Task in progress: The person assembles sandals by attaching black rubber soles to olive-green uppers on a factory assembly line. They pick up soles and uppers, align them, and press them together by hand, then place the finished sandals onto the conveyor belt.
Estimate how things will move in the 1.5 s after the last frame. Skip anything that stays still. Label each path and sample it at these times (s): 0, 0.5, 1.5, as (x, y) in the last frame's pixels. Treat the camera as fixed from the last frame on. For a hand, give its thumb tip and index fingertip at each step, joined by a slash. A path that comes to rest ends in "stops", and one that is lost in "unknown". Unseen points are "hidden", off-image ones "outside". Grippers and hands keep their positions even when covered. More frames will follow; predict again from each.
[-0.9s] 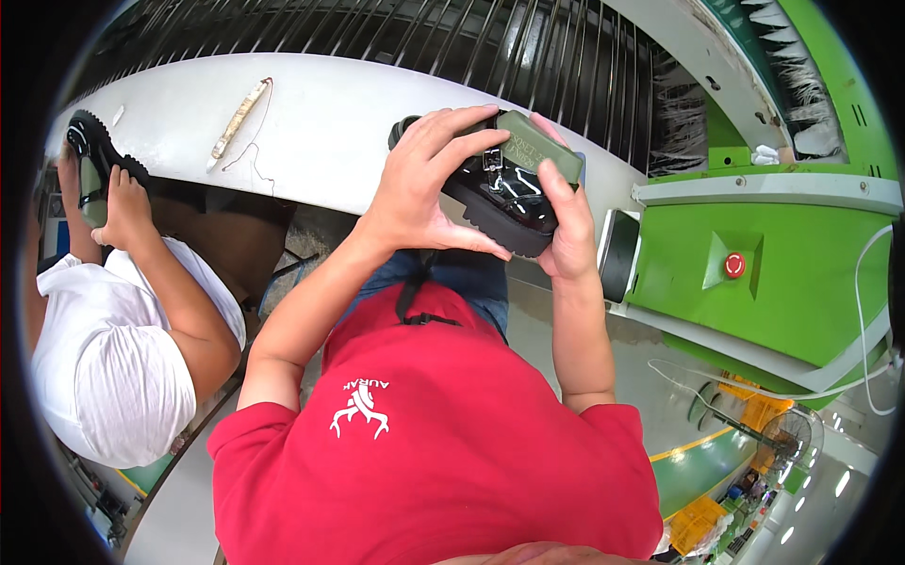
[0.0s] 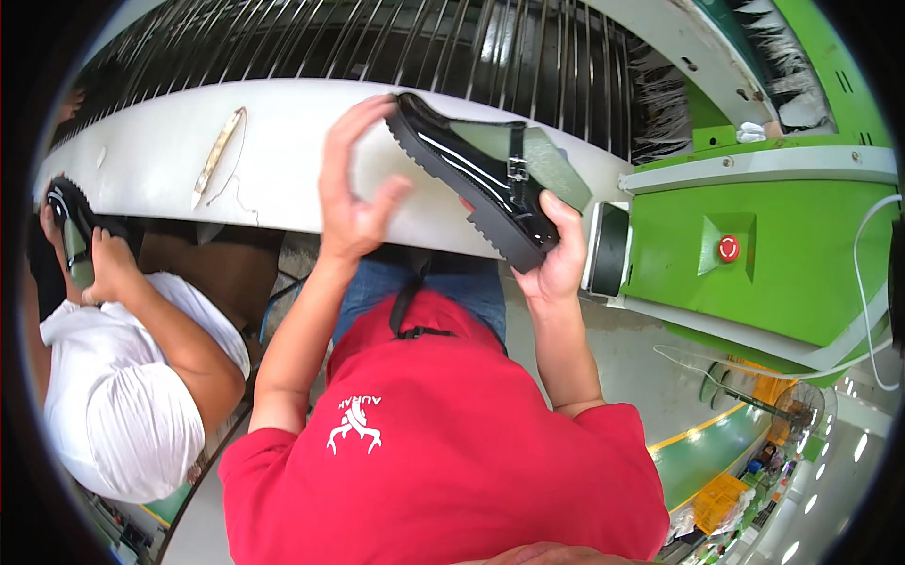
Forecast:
black and olive-green sandal: (485, 175) (491, 74) outside
left hand: (426, 183)/(392, 114) (392, 178)/(379, 165) (398, 188)/(386, 191)

